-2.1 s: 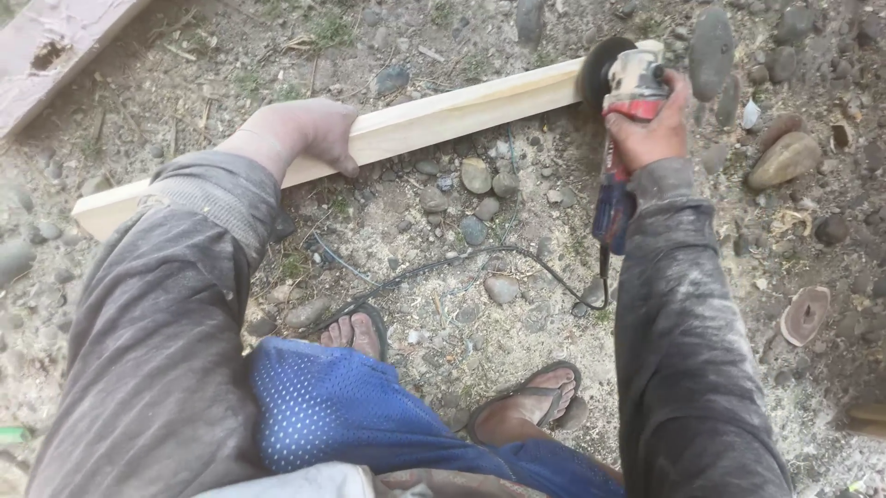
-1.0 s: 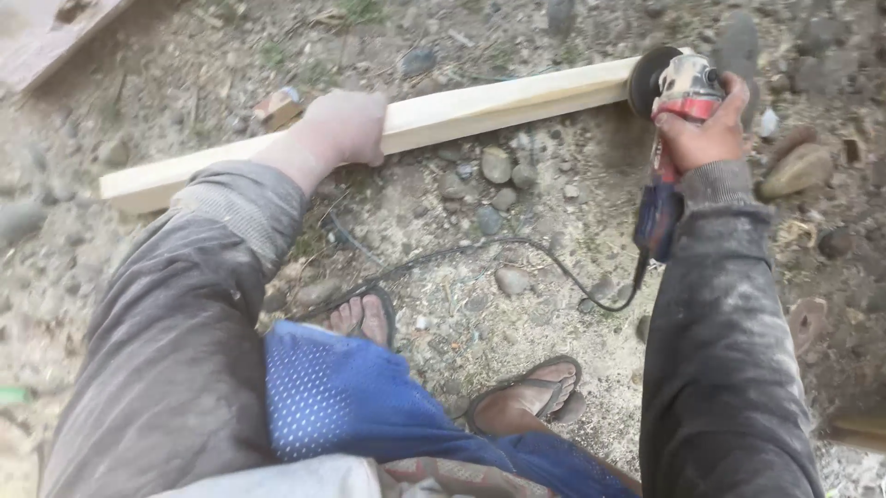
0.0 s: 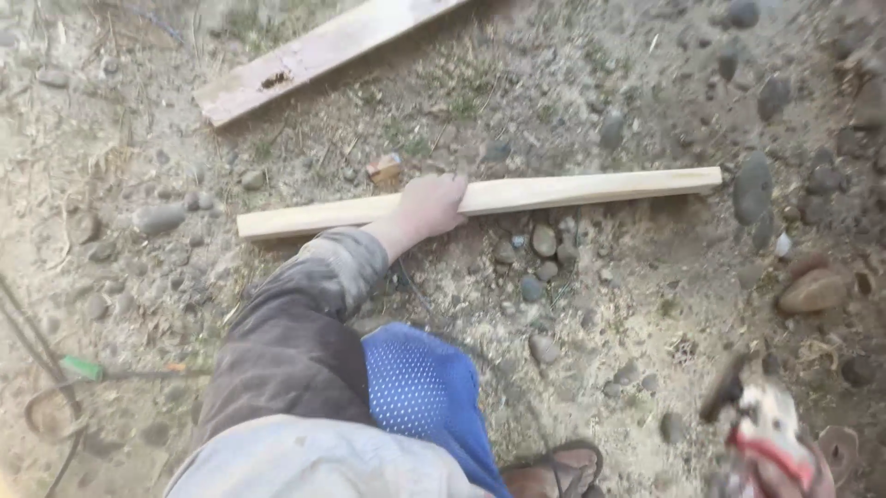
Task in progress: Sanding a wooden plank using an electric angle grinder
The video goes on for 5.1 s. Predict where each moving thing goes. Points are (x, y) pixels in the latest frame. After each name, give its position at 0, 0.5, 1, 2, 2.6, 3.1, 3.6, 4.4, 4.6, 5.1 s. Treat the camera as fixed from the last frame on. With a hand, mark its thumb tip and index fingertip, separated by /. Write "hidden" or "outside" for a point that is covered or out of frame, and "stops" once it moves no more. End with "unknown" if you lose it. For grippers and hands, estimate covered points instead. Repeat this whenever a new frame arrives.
smooth pale wooden plank: (482, 198) outside hidden hidden hidden hidden hidden hidden hidden hidden
pinkish wooden plank with knot holes: (346, 39) (346, 39) (346, 39) (346, 39) (382, 28) (474, 134) (632, 244) (707, 264) (695, 265) (681, 262)
red and blue corded angle grinder: (768, 443) (789, 472) (702, 373) hidden (696, 422) (664, 478) (678, 418) (741, 312) (747, 304) (860, 318)
left hand: (461, 216)/(461, 162) (571, 32)/outside (636, 461)/(614, 406) (385, 295)/(400, 285) (331, 103)/(281, 42) (359, 166)/(336, 143) (527, 234)/(528, 199) (544, 276)/(558, 223) (565, 263)/(552, 220) (540, 261)/(538, 231)
right hand: (767, 461)/(785, 430) (783, 481)/(774, 450) (723, 373)/(718, 343) unknown

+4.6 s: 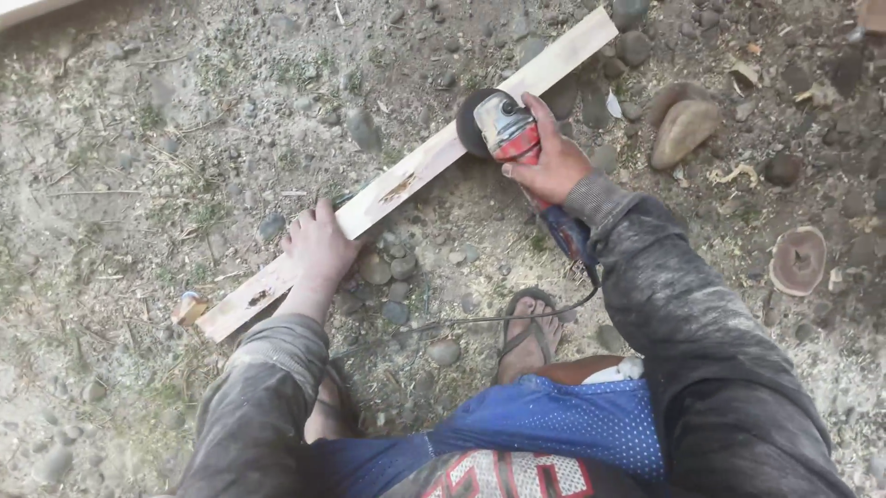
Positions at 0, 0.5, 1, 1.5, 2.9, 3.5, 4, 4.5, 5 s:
pinkish wooden plank with knot holes: (413, 174) (415, 179) (413, 185) (406, 173) (392, 174) (400, 172) (397, 176) (396, 168) (402, 173)
red and blue corded angle grinder: (518, 145) (641, 57) (651, 76) (554, 99) (454, 172) (497, 155) (465, 175) (473, 161) (518, 147)
left hand: (368, 230)/(326, 205) (355, 241)/(329, 221) (352, 241)/(328, 223) (345, 235)/(322, 212) (353, 232)/(329, 209) (347, 236)/(327, 208) stops
right hand: (517, 170)/(532, 88) (622, 80)/(663, 2) (631, 102)/(667, 21) (547, 124)/(568, 54) (449, 197)/(444, 137) (500, 179)/(493, 109) (471, 196)/(456, 128) (478, 185)/(470, 119) (509, 168)/(516, 101)

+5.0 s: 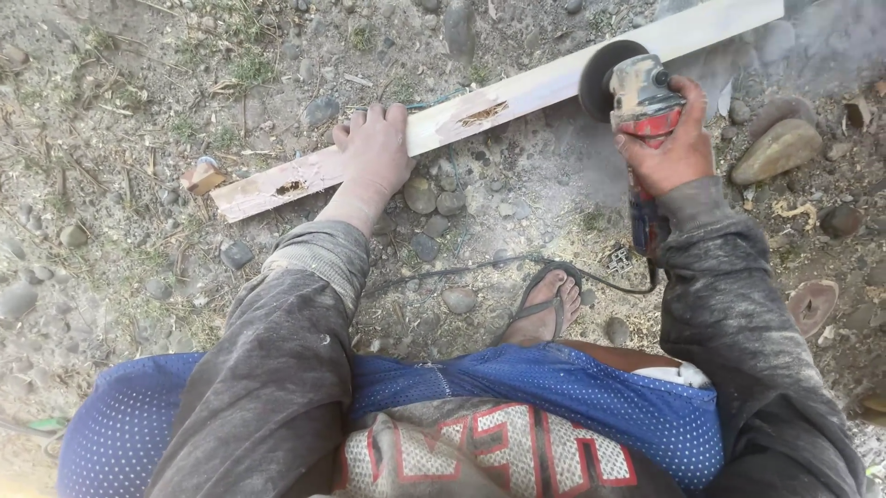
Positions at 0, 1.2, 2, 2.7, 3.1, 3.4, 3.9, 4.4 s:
pinkish wooden plank with knot holes: (496, 105) (518, 95) (514, 90) (460, 95) (480, 96) (460, 111) (449, 96) (465, 107)
red and blue corded angle grinder: (645, 125) (649, 95) (672, 88) (557, 111) (463, 169) (515, 156) (456, 171) (392, 208)
left hand: (402, 153)/(396, 117) (411, 148)/(404, 117) (310, 195)/(299, 160) (275, 213)/(256, 172) (278, 211)/(259, 171) (275, 215)/(256, 178) (264, 211)/(243, 178) (268, 198)/(268, 188)
right hand: (622, 144)/(670, 74) (631, 122)/(681, 46) (655, 111)/(710, 34) (526, 133)/(571, 66) (450, 191)/(471, 124) (489, 174)/(522, 110) (451, 192)/(464, 121) (394, 228)/(393, 161)

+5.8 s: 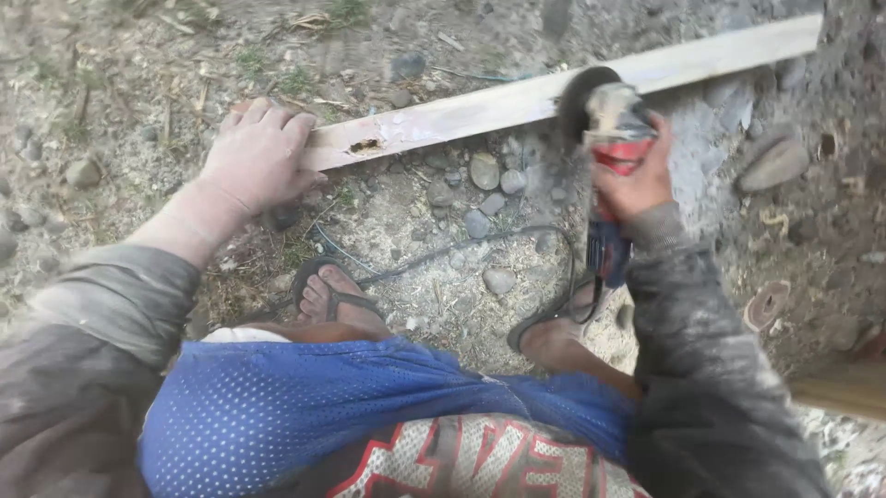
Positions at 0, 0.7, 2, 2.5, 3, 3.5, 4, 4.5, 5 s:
pinkish wooden plank with knot holes: (547, 97) (518, 86) (517, 70) (533, 54) (535, 80) (521, 47) (505, 61) (537, 66) (529, 68)
red and blue corded angle grinder: (617, 149) (685, 128) (740, 107) (532, 136) (797, 116) (760, 136) (577, 97) (626, 117) (612, 110)
left hand: (310, 175)/(302, 123) (345, 150)/(349, 83) (347, 98)/(337, 57) (345, 138)/(321, 83) (350, 146)/(356, 81) (390, 95)/(373, 58) (384, 93)/(372, 65) (395, 99)/(381, 70) (406, 98)/(383, 70)
right hand: (575, 165)/(640, 108) (656, 153)/(715, 93) (715, 111)/(804, 58) (529, 167)/(551, 93) (781, 110)/(863, 92) (726, 141)/(824, 104) (567, 126)/(603, 48) (604, 139)/(651, 68) (601, 137)/(647, 68)

